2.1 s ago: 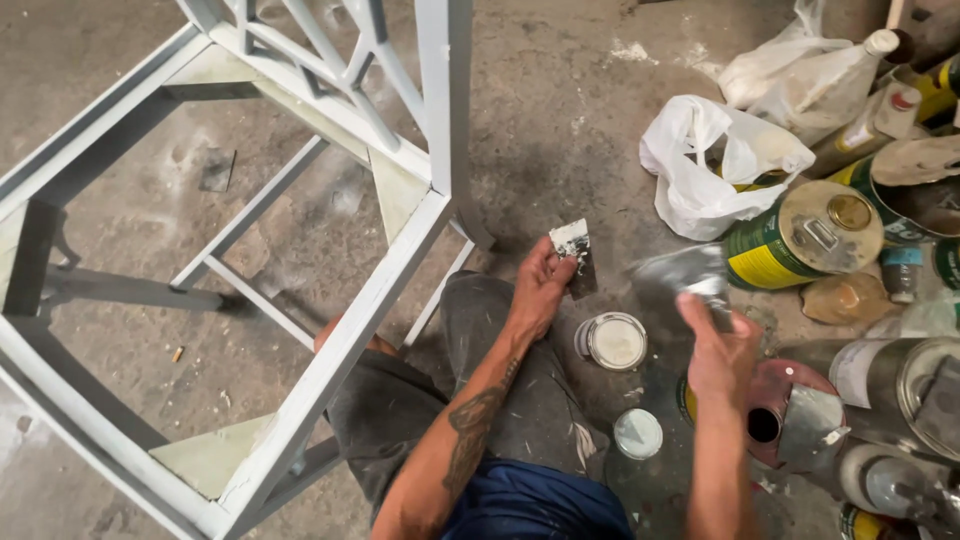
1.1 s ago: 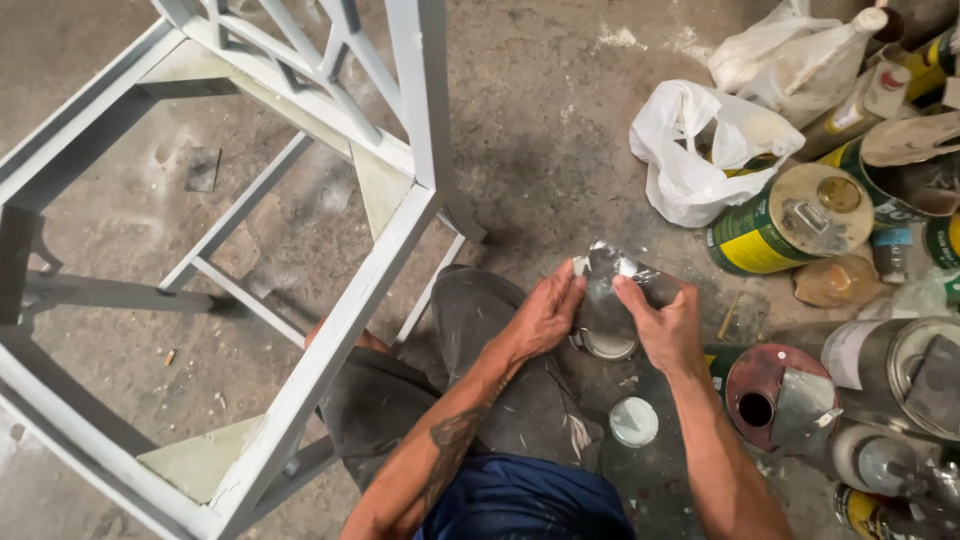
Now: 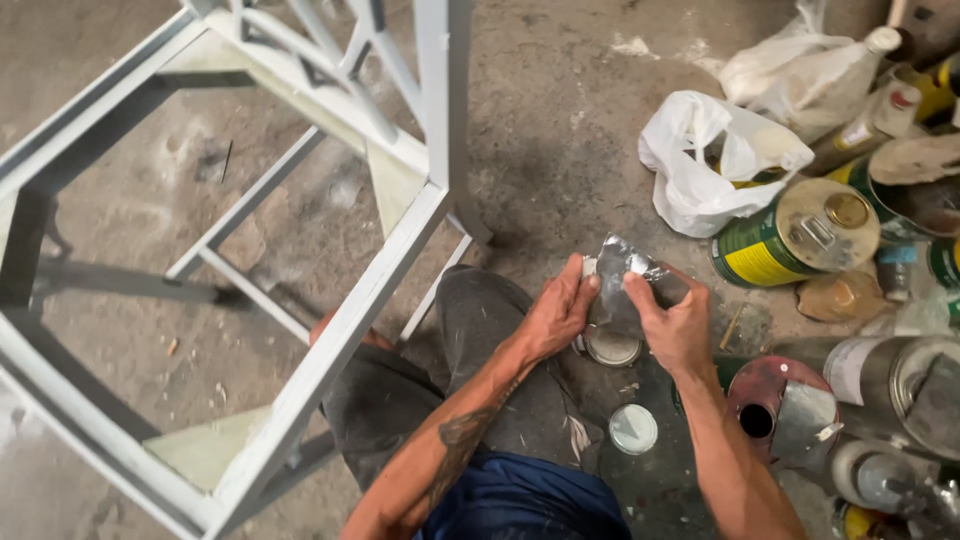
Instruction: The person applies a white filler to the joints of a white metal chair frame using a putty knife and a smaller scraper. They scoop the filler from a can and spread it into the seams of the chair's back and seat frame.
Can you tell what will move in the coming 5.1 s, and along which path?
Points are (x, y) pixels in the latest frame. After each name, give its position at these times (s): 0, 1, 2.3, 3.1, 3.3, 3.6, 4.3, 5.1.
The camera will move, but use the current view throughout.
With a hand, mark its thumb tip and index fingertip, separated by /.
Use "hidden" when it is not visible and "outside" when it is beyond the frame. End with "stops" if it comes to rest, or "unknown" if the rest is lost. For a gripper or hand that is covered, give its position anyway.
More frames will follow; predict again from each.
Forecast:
wide metal putty blade: (630, 282) (623, 232) (581, 254) (639, 290) (650, 287) (648, 303) (620, 268) (604, 267)
narrow metal scraper: (588, 272) (552, 241) (558, 247) (616, 277) (614, 280) (606, 287) (591, 301) (591, 319)
left hand: (595, 280)/(591, 282) (556, 241)/(554, 237) (570, 261)/(573, 266) (618, 261)/(618, 253) (616, 256)/(619, 245) (606, 269)/(602, 269) (610, 296)/(607, 290) (585, 272)/(595, 281)
right hand: (630, 276)/(632, 282) (629, 236)/(625, 236) (590, 265)/(581, 242) (651, 300)/(640, 311) (642, 308)/(631, 301) (636, 320)/(625, 314) (648, 286)/(645, 295) (612, 313)/(618, 299)

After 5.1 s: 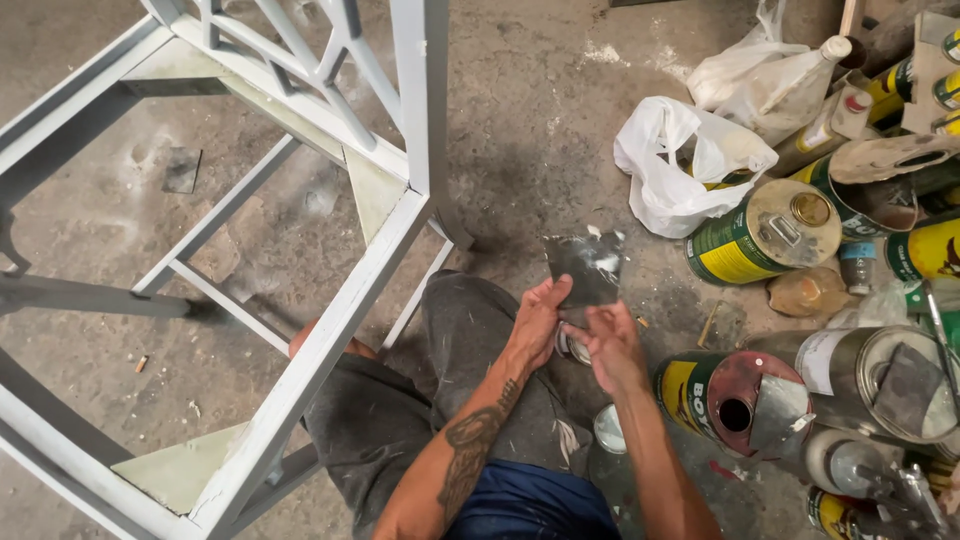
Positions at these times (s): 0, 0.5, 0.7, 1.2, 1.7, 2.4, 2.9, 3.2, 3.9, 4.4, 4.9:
wide metal putty blade: (585, 268) (568, 271) (559, 259) (546, 264) (571, 256) (581, 274) (577, 291) (547, 269) (536, 270) (536, 277) (538, 278)
narrow metal scraper: (574, 321) (597, 273) (608, 251) (630, 260) (633, 328) (640, 361) (628, 354) (637, 281) (614, 276) (625, 304) (616, 339)
left hand: (567, 274)/(577, 283) (563, 286)/(565, 283) (554, 285)/(558, 283) (537, 287)/(540, 272) (563, 277)/(572, 263) (559, 302)/(585, 289) (569, 274)/(563, 249) (531, 260)/(534, 260) (514, 264)/(513, 251) (520, 277)/(504, 249) (530, 272)/(526, 269)
right hand: (595, 314)/(600, 300) (583, 289)/(585, 279) (614, 269)/(612, 264) (638, 274)/(642, 273) (639, 314)/(631, 310) (635, 306)/(624, 325) (611, 296)/(614, 308) (639, 282)/(655, 286) (611, 278)/(609, 263) (638, 308)/(640, 311) (616, 340)/(610, 335)

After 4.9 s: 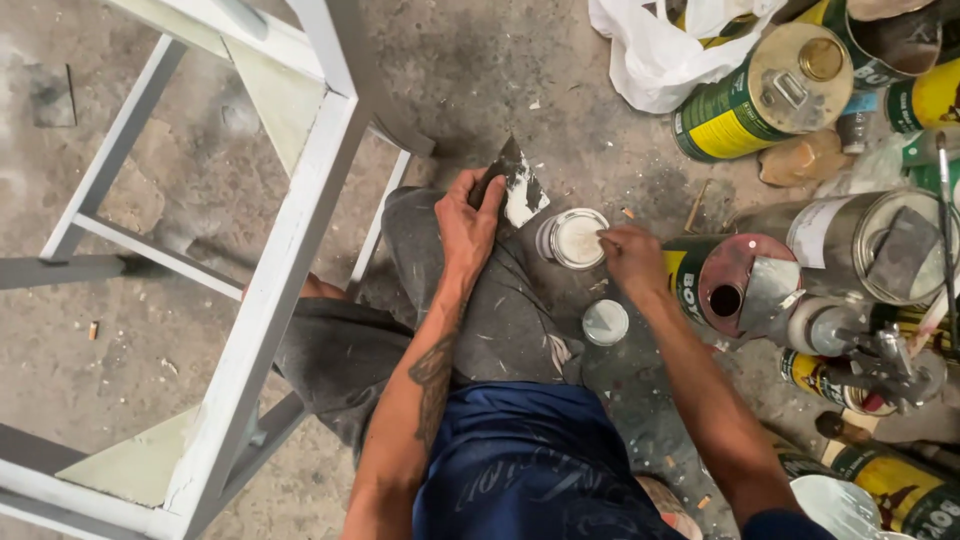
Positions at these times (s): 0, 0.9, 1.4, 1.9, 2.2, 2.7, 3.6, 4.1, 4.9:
wide metal putty blade: (513, 183) (512, 183) (535, 198) (575, 198) (582, 205) (568, 200) (553, 209) (506, 209) (516, 199)
narrow metal scraper: (603, 237) (621, 228) (633, 223) (615, 219) (623, 212) (655, 222) (655, 270) (647, 286) (636, 308)
small round can lid: (605, 321) (605, 321) (605, 321) (605, 321) (605, 321) (605, 321) (605, 321) (600, 323) (633, 259)
left hand: (503, 177)/(498, 174) (500, 178)/(497, 175) (527, 175)/(527, 180) (554, 176)/(552, 172) (559, 187)/(558, 184) (548, 184)/(544, 185) (541, 177)/(515, 172) (488, 174)/(453, 188) (493, 167)/(492, 166)
right hand: (603, 238)/(597, 233) (579, 228)/(578, 229) (632, 233)/(631, 220) (639, 251)/(618, 227) (644, 240)/(624, 220) (664, 239)/(656, 233) (651, 282)/(656, 278) (615, 337)/(625, 328) (644, 266)/(660, 271)

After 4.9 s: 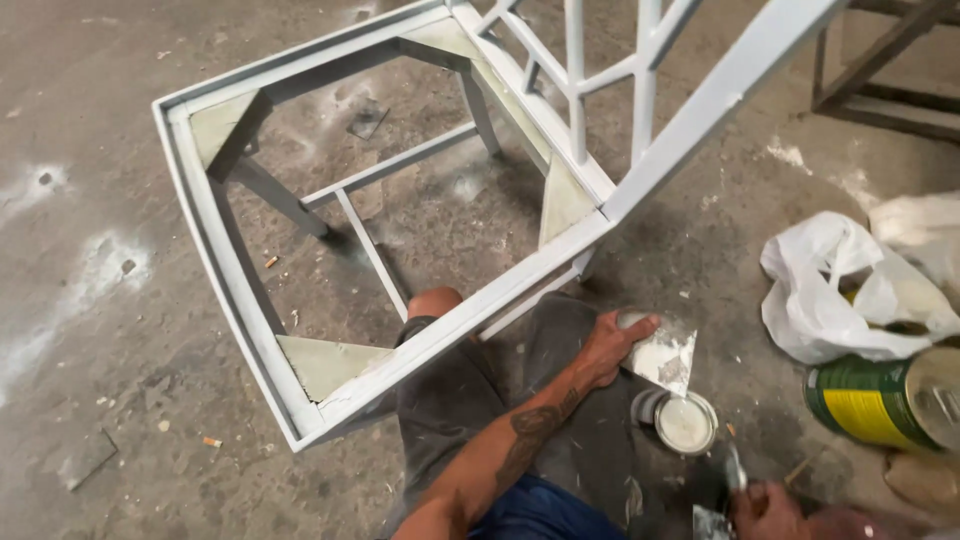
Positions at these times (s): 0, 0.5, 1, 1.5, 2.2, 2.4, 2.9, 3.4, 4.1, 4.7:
wide metal putty blade: (660, 351) (655, 339) (663, 354) (558, 326) (428, 215) (439, 214) (448, 203) (510, 180) (477, 167) (476, 173)
narrow metal scraper: (710, 523) (655, 476) (671, 470) (758, 436) (694, 354) (638, 328) (830, 171) (638, 238) (597, 176) (551, 204)
small round can lid: (735, 468) (704, 408) (670, 408) stops
left hand: (655, 317)/(651, 316) (650, 314)/(641, 313) (661, 324)/(651, 324) (545, 280)/(540, 284) (402, 178)/(408, 197) (418, 187)/(420, 183) (424, 175)/(426, 174) (488, 157)/(483, 153) (460, 147)/(454, 129) (468, 150)/(463, 127)
right hand: (736, 486)/(751, 501) (677, 445)/(678, 438) (664, 423)/(692, 393) (788, 398)/(756, 435) (701, 336)/(680, 372) (657, 336)/(659, 323) (841, 192)/(858, 163) (645, 262)/(645, 218) (619, 203)/(607, 168) (572, 229)/(538, 193)

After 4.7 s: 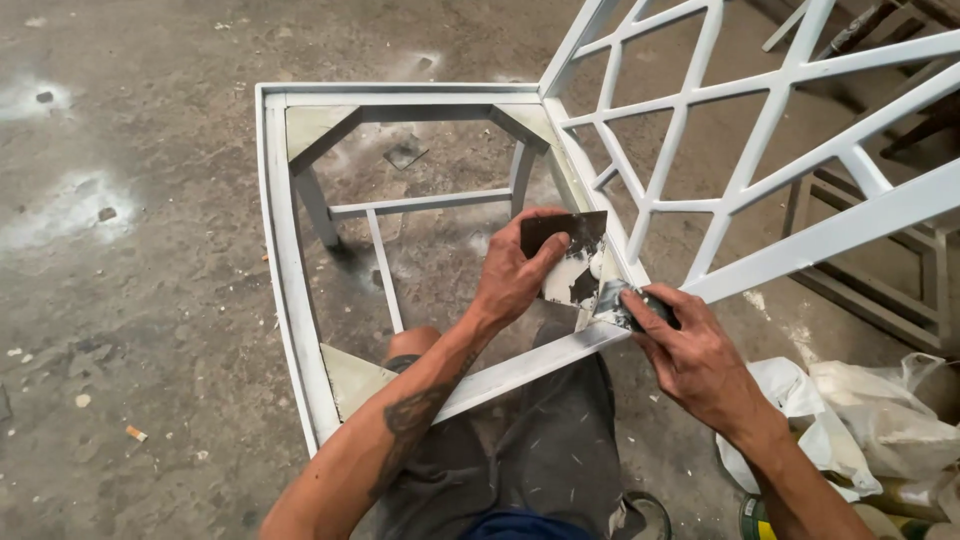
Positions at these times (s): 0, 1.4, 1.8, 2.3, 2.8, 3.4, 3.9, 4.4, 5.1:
wide metal putty blade: (567, 258) (583, 285) (589, 290) stops
narrow metal scraper: (627, 306) (738, 179) (700, 164) (699, 160) (709, 165) (706, 149) (714, 155) (724, 141) (736, 157)
left hand: (569, 237)/(567, 216) (585, 263)/(583, 252) (592, 268)/(591, 258) (595, 272)/(592, 261) (593, 270)/(592, 257) (592, 270)/(592, 258) (594, 272)/(590, 266) (594, 277)/(593, 265) (589, 278)/(588, 264)
right hand: (637, 332)/(621, 294) (751, 196)/(741, 179) (711, 192)/(703, 167) (714, 184)/(698, 150) (717, 193)/(705, 158) (724, 165)/(707, 133) (727, 177)/(716, 151) (714, 172)/(719, 135) (734, 186)/(729, 167)

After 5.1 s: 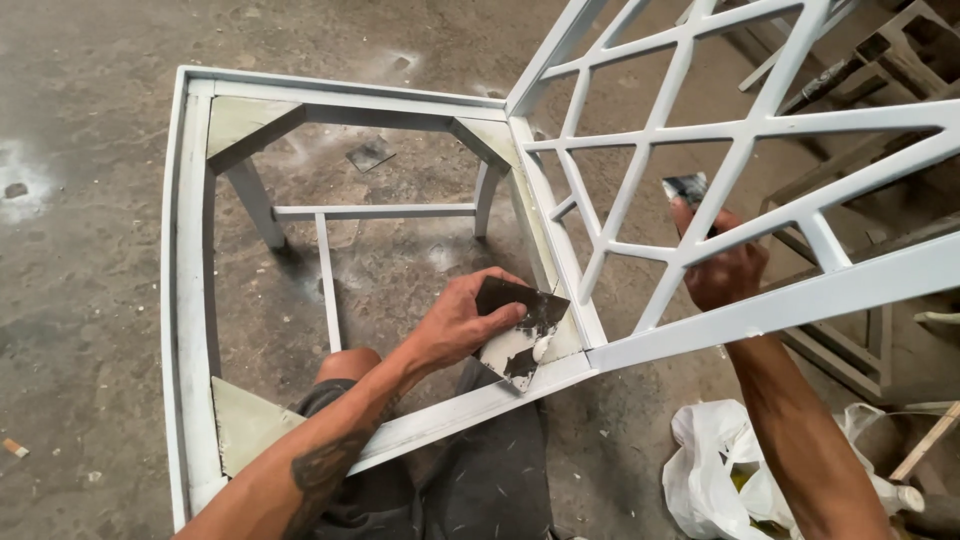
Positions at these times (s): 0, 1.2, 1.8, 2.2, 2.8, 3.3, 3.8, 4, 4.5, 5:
wide metal putty blade: (521, 330) (522, 332) (512, 320) (488, 294) (418, 252) (423, 242) stops
narrow metal scraper: (689, 197) (647, 216) (693, 217) (955, 467) (576, 249) (595, 240) (601, 212) (600, 201) (575, 234) (603, 229)
left hand: (524, 313)/(525, 297) (525, 316)/(527, 300) (516, 299)/(518, 283) (485, 266)/(486, 255) (424, 234)/(421, 223) (426, 226)/(424, 215) stops
right hand: (684, 226)/(681, 206) (642, 231)/(636, 223) (698, 242)/(702, 234) (937, 468)/outside (578, 259)/(580, 265) (594, 249)/(589, 258) (599, 222)/(594, 231) (599, 208)/(592, 218) (574, 245)/(570, 254) (602, 242)/(609, 249)

